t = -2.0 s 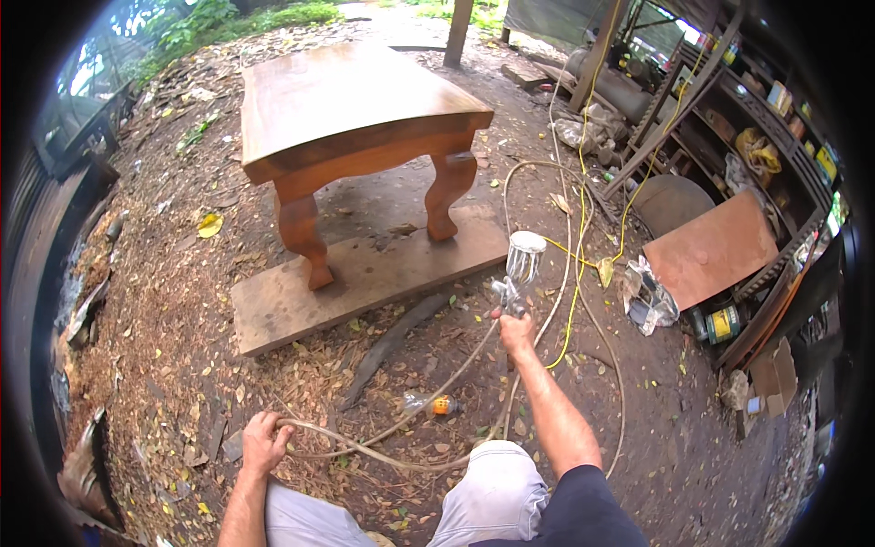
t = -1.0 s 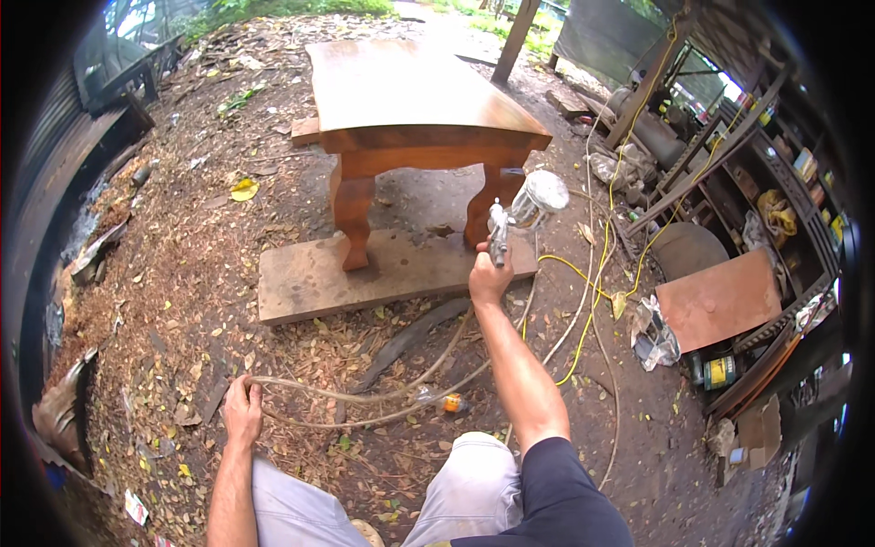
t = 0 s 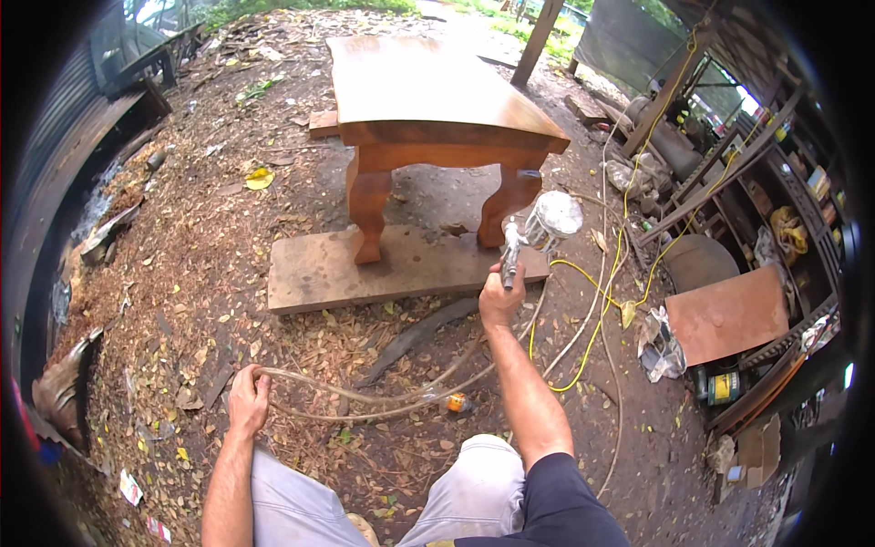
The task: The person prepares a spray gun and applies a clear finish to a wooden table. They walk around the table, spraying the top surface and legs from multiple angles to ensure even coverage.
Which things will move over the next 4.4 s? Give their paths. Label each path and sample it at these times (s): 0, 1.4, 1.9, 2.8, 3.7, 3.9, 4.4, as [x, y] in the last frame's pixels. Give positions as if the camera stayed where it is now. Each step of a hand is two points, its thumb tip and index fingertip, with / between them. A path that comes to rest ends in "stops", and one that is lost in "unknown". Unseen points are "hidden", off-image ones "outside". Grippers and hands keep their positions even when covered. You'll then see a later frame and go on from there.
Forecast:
metal spray gun with paint cup: [535, 231] [427, 310] [446, 263] [438, 301] [515, 210] [495, 218] [473, 251]
long beige air hose: [383, 414] [373, 483] [371, 466] [376, 486] [424, 445] [444, 441] [451, 440]
left hand: [265, 377]/[255, 367] [272, 428]/[263, 418] [274, 426]/[264, 418] [277, 425]/[266, 415] [344, 432]/[336, 421] [365, 436]/[361, 423] [385, 447]/[388, 429]
right hand: [498, 275]/[504, 264] [424, 353]/[422, 347] [436, 317]/[434, 309] [433, 347]/[430, 341] [515, 270]/[502, 250] [503, 271]/[495, 262] [487, 289]/[481, 285]

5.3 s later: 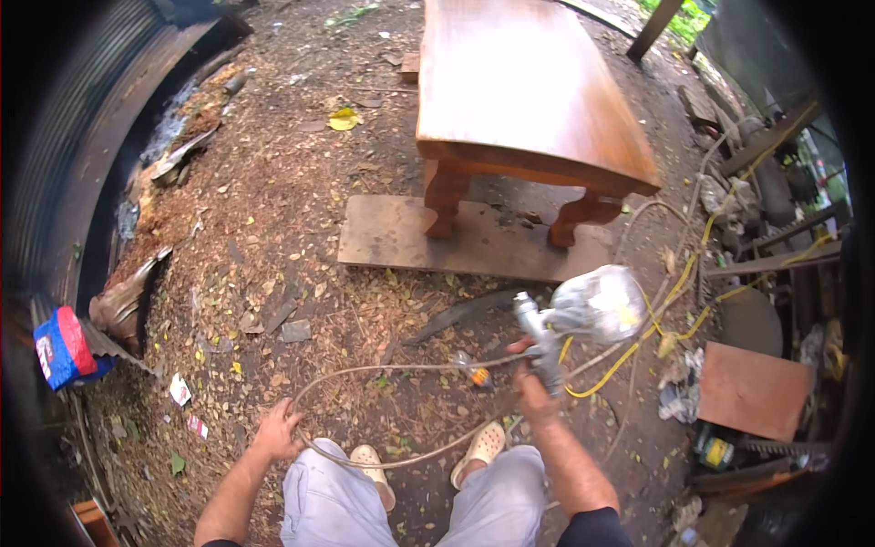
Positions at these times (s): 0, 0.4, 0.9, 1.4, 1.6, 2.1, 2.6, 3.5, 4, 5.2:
metal spray gun with paint cup: [571, 319] [357, 389] [246, 305] [313, 230] [326, 240] [324, 235] [367, 252] [326, 212] [219, 88] [352, 68]
long beige air hose: [399, 464] [336, 505] [511, 350] [509, 316] [509, 313] [271, 267] [301, 315] [260, 254] [386, 178] hidden
left hand: [307, 445]/[302, 416] [319, 522]/[312, 482] [241, 429]/[246, 415] [174, 337]/[179, 332] [171, 306]/[178, 301] [165, 300]/[178, 284] [153, 297]/[167, 284] [161, 294]/[176, 278] [209, 202]/[222, 200] [273, 73]/[278, 76]
right hand: [524, 374]/[524, 341] [321, 469]/[307, 422] [182, 358]/[182, 307] [240, 272]/[267, 230] [252, 262]/[280, 235] [273, 236]/[290, 224] [328, 244]/[334, 245] [287, 203]/[302, 193] [184, 108]/[203, 87] [325, 64]/[340, 60]

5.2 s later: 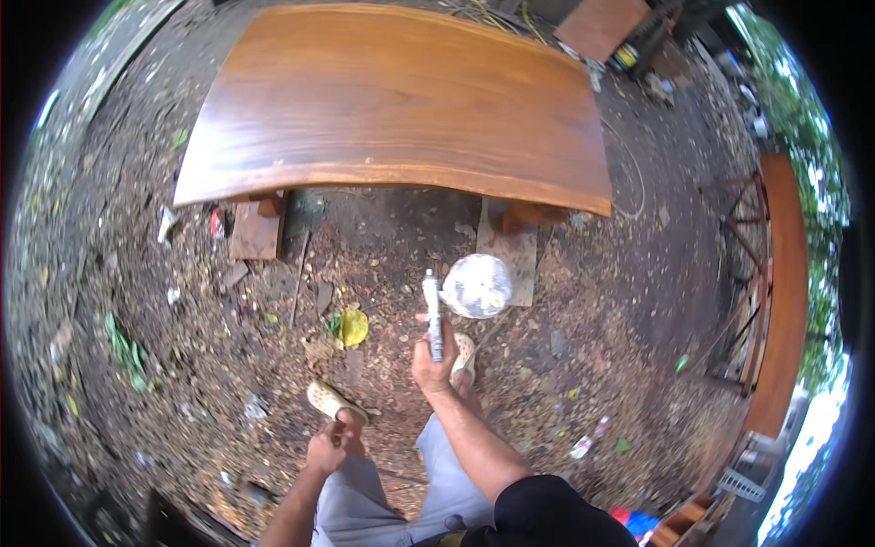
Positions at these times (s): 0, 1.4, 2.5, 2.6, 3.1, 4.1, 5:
metal spray gun with paint cup: [461, 294] [494, 265] [504, 261] [499, 283] [461, 267] [331, 224] [328, 227]
left hand: [348, 434]/[341, 427] [351, 322]/[355, 308] [348, 322]/[349, 306] [347, 323]/[347, 308] [359, 339]/[362, 327] [321, 379]/[311, 362] [322, 382]/[312, 364]
right hand: [427, 338]/[425, 318] [446, 266]/[460, 259] [458, 263]/[468, 260] [452, 271]/[469, 264] [419, 302]/[425, 282] [334, 264]/[335, 261] [335, 265]/[329, 258]

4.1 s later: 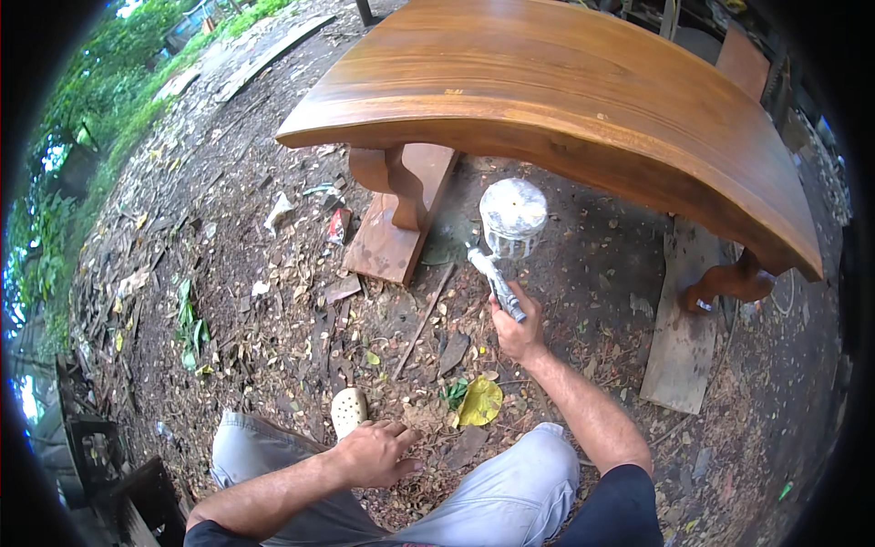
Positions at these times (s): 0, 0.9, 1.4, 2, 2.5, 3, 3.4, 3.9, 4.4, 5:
metal spray gun with paint cup: [506, 241] [507, 235] [435, 251] [436, 271] [449, 258] [513, 354] [511, 390] [491, 388] [421, 284] [720, 352]
long beige air hose: hidden hidden hidden hidden hidden [620, 461] [634, 461] [633, 461] [661, 458] [683, 455]
left hand: [420, 464]/[412, 434] [421, 469]/[414, 437] [453, 506]/[448, 476] [458, 510]/[452, 481] [445, 476]/[432, 450] [393, 395]/[419, 364] [429, 390]/[424, 408] [418, 361]/[407, 399] [382, 420]/[363, 402] [461, 415]/[441, 388]
right hand: [496, 301]/[499, 297] [504, 298]/[498, 284] [414, 328]/[412, 316] [425, 325]/[428, 314] [423, 326]/[413, 304] [485, 455]/[453, 407] [482, 455]/[459, 431] [475, 437]/[454, 417] [421, 356]/[419, 348] [657, 380]/[666, 370]

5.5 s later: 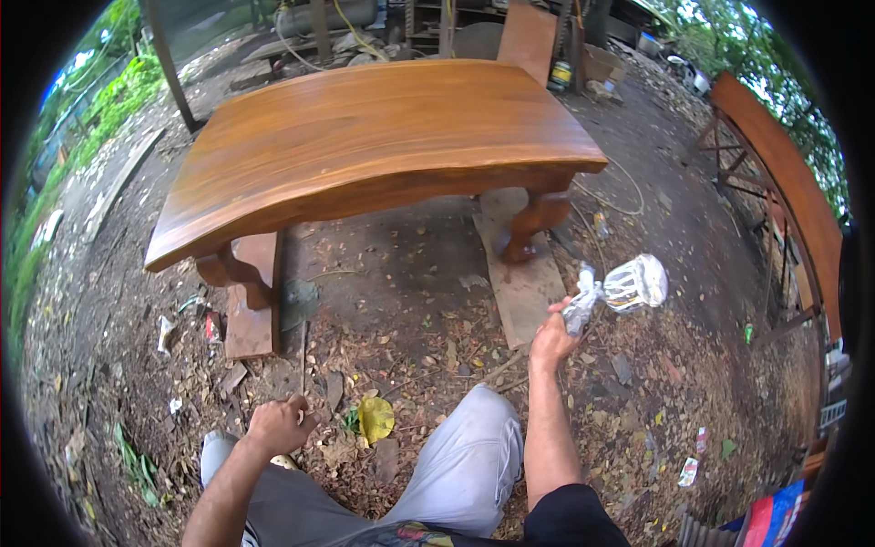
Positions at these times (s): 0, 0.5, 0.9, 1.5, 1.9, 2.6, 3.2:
metal spray gun with paint cup: [612, 291] [346, 306] [212, 358] [521, 289] [650, 291] [239, 297] [362, 469]
long beige air hose: [500, 369] [508, 370] [428, 381] [495, 382] [530, 381] hidden hidden
left hand: [316, 417]/[300, 410] [285, 424]/[271, 419] [281, 442]/[263, 436] [307, 415]/[291, 404] [290, 409]/[273, 397] [229, 399]/[222, 400] outside
right hand: [553, 316]/[561, 300] [352, 362]/[349, 355] [267, 407]/[243, 388] [479, 348]/[477, 337] [594, 319]/[605, 300] [255, 382]/[248, 375] outside/[399, 509]

